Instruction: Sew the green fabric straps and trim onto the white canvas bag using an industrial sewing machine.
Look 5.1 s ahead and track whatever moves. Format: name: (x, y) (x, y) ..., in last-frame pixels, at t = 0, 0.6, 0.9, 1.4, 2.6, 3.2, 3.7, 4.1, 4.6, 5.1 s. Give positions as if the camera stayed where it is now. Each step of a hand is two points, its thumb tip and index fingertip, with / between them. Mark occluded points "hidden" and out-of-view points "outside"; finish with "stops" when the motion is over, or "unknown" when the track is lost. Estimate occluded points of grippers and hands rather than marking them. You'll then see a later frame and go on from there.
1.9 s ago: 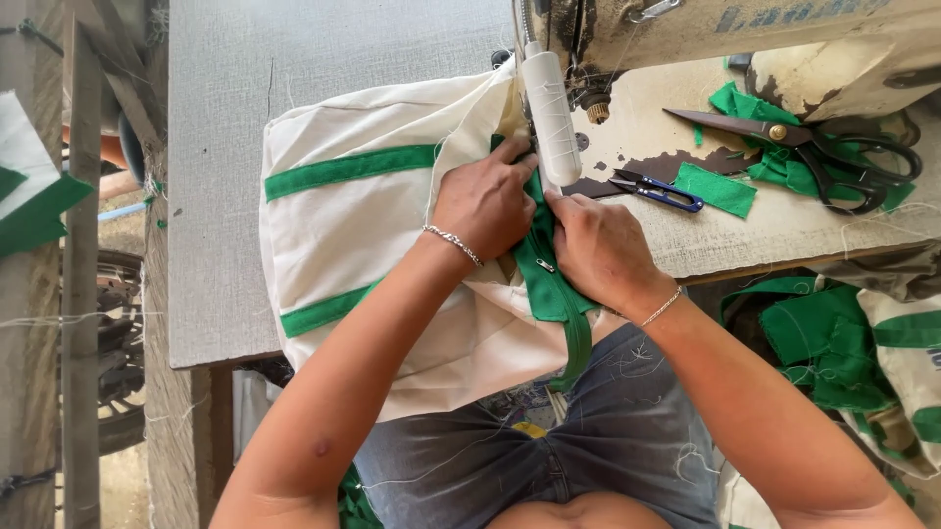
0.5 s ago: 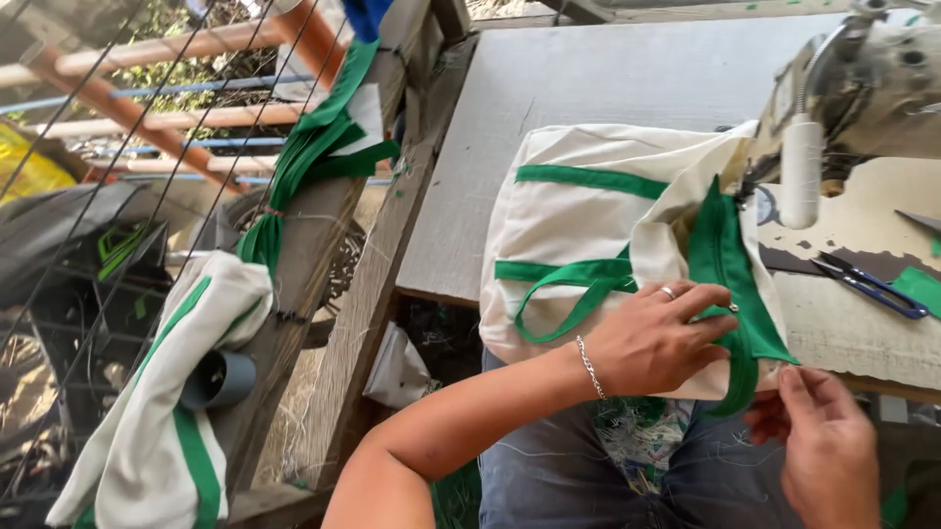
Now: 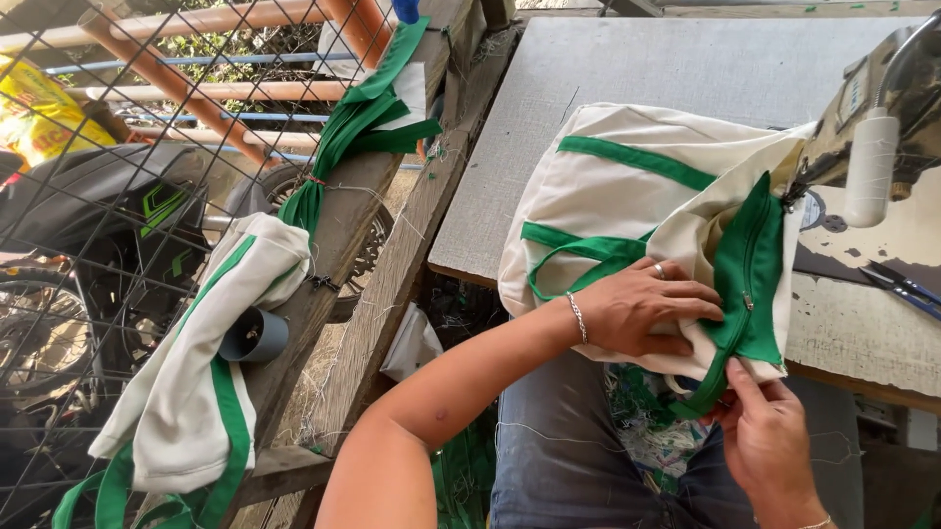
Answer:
white canvas bag with green straps: (654, 228) (647, 220) (636, 225) (664, 273) (649, 259) (642, 261) (649, 270) (633, 272) (624, 269) (618, 265)
left hand: (692, 352)/(721, 318) (698, 313)/(710, 316) (705, 359)/(702, 365) unknown
right hand: (735, 360)/(724, 354) (729, 369)/(713, 374) (722, 382)/(715, 390) (760, 425)/(786, 410) (763, 418)/(778, 398) (778, 443)/(760, 427) (752, 427)/(751, 450) (741, 448)/(727, 451) (732, 443)/(713, 433) (729, 435)/(704, 417)

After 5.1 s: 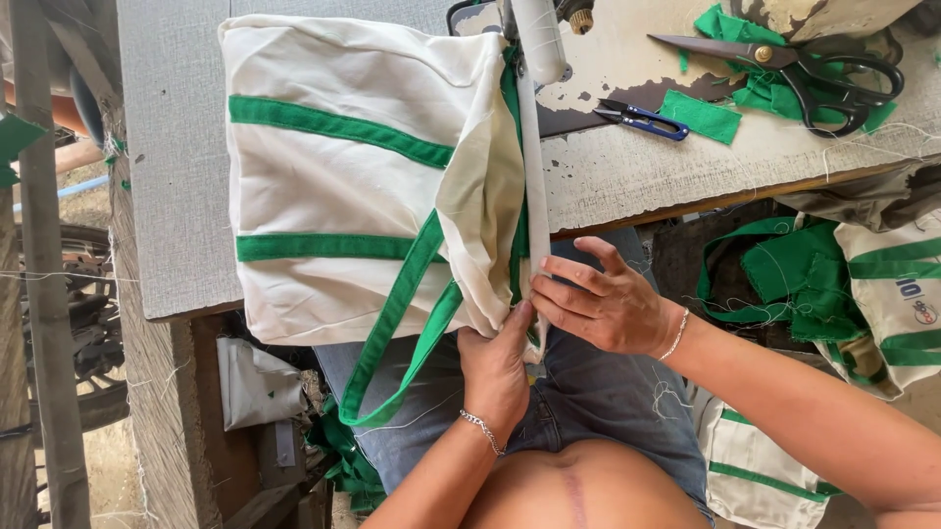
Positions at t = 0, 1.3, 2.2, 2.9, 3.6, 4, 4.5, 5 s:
white canvas bag with green straps: (390, 188) (411, 167) (421, 168) (412, 161) (418, 143) (409, 94) (399, 93) (399, 86)
left hand: (536, 290)/(507, 294) (500, 242)/(486, 205) (540, 338)/(561, 245) (537, 263)/(549, 213) (567, 303)/(576, 223) (565, 248)/(545, 193) (563, 233)/(561, 198) (570, 282)/(569, 200)
right hand: (550, 303)/(527, 298) (554, 307)/(541, 298) (576, 302)/(554, 287) (554, 260)/(544, 246) (579, 269)/(575, 258) (567, 218)/(580, 213) (584, 230)/(575, 213) (588, 211)/(595, 201)

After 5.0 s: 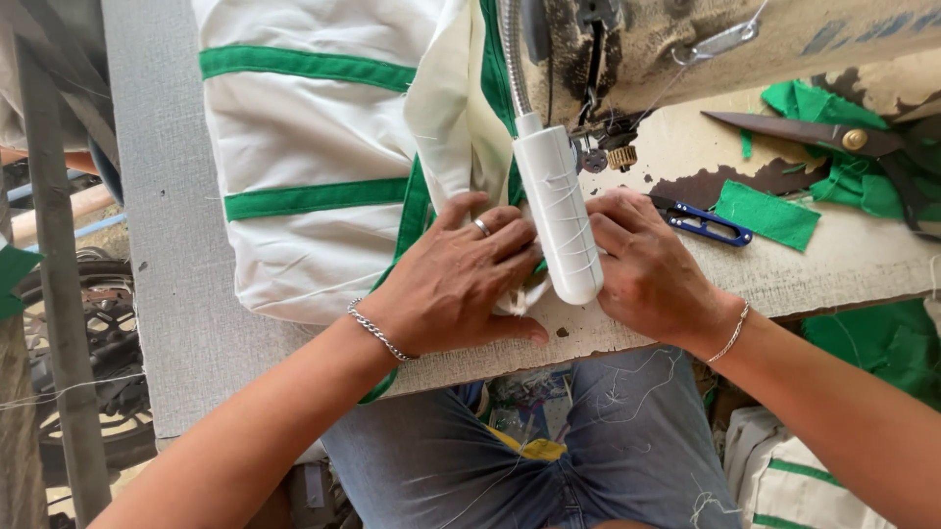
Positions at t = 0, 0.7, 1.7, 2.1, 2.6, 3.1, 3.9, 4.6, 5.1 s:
white canvas bag with green straps: (360, 135) (362, 130) (380, 157) (378, 128) (411, 180) (471, 340) (408, 278) (384, 267) (384, 269)
left hand: (550, 341)/(549, 251) (559, 330)/(552, 245) (527, 247)/(533, 238) (480, 121)/(484, 147) (443, 134)/(433, 137) (650, 476)/(620, 456) (561, 264)/(602, 228) (544, 257)/(559, 232) (555, 279)/(581, 240)
right hand: (576, 255)/(582, 245) (571, 275)/(569, 246) (574, 241)/(566, 205) (582, 249)/(578, 214) (602, 230)/(610, 214) (615, 271)/(594, 253) (586, 336)/(571, 330) (561, 249)/(579, 230) (579, 260)/(580, 244)

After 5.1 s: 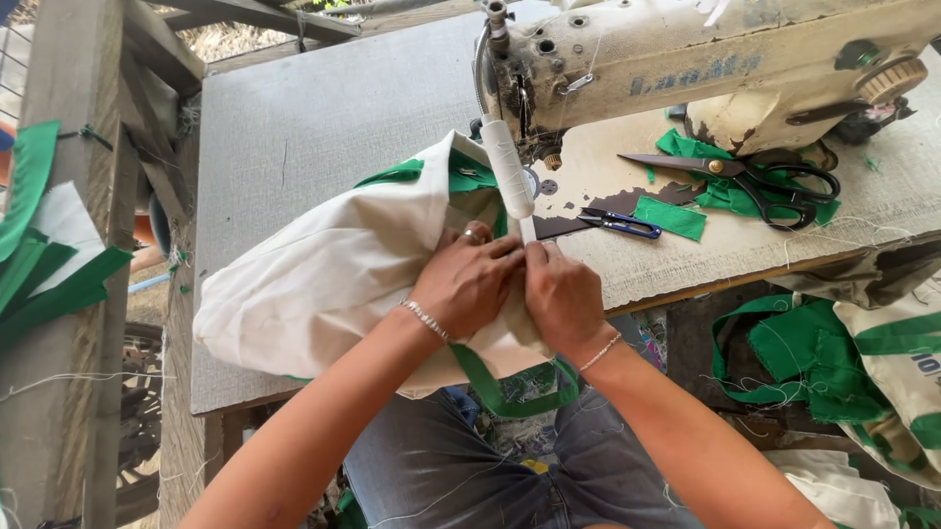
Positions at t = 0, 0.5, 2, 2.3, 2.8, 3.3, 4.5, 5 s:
white canvas bag with green straps: (375, 272) (369, 275) (399, 267) (407, 267) (396, 268) (389, 275) (389, 269) (388, 264)
left hand: (511, 279)/(530, 250) (517, 313)/(520, 268) (543, 317)/(539, 247) (545, 320)/(534, 254) (536, 339)/(533, 257) (528, 342)/(533, 273) (527, 283)/(496, 220) (529, 272)/(496, 193)
right hand: (529, 265)/(530, 253) (543, 272)/(517, 253) (550, 268)/(533, 257) (546, 264)/(529, 254) (541, 264)/(525, 253) (541, 271)/(520, 253) (534, 273)/(520, 255) (515, 261)/(514, 246)

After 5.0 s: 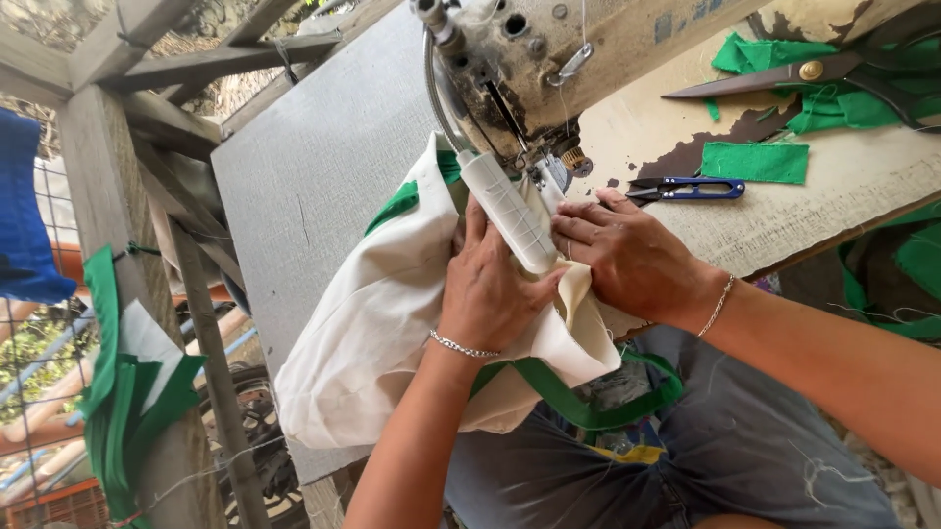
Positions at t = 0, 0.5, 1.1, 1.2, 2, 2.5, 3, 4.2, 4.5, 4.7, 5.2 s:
white canvas bag with green straps: (419, 309) (417, 291) (425, 288) (393, 283) (430, 380) (425, 368) (423, 353) (386, 345) (373, 342) stops
left hand: (575, 277)/(514, 193) (566, 273)/(523, 207) (429, 393)/(379, 371) (453, 394)/(421, 397) (530, 296)/(528, 259) (496, 288)/(508, 273) (505, 277)/(527, 234) (488, 314)/(483, 267) (557, 380)/(499, 360) (520, 338)/(496, 345) (485, 354)/(487, 347)
right hand: (557, 263)/(553, 243) (564, 237)/(551, 220) (507, 387)/(512, 298) (445, 404)/(450, 325) (560, 373)/(570, 391) (550, 277)/(569, 257) (533, 268)/(519, 233) (503, 259)/(510, 236) (484, 272)/(493, 251) (495, 270)/(490, 249) (482, 432)/(467, 395)

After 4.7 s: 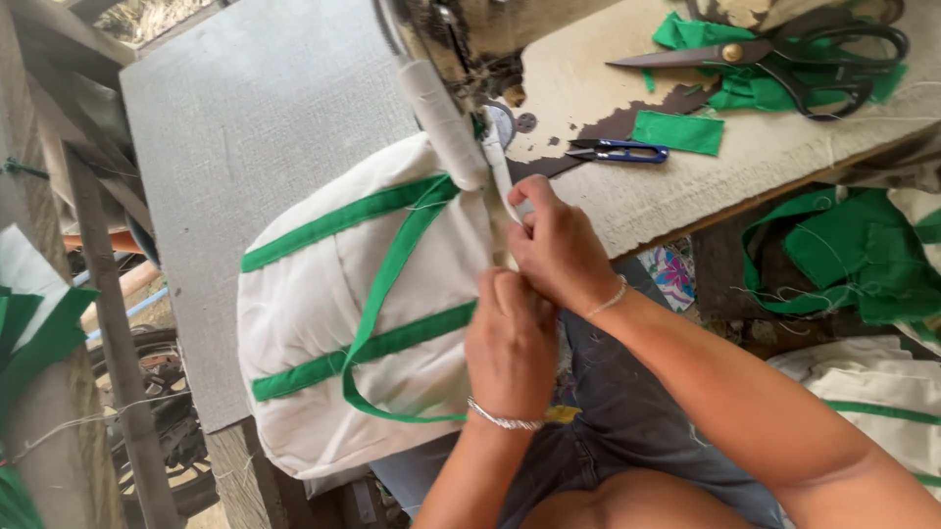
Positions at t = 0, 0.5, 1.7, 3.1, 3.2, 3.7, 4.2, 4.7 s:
white canvas bag with green straps: (385, 306) (382, 301) (385, 283) (408, 306) (411, 311) (407, 320) (400, 318) (420, 311)
left hand: (547, 298)/(526, 302) (515, 311)/(520, 304) (544, 323)/(509, 298) (551, 343)/(550, 351) (558, 347)/(559, 359) (517, 279)/(533, 245) (551, 342)/(545, 309) (556, 325)/(540, 331)
right hand: (520, 229)/(518, 207) (484, 396)/(468, 358) (550, 319)/(538, 325) (541, 302)/(553, 296) (556, 298)/(559, 289) (570, 293)/(554, 236) (557, 323)/(557, 324) (584, 319)/(576, 334)

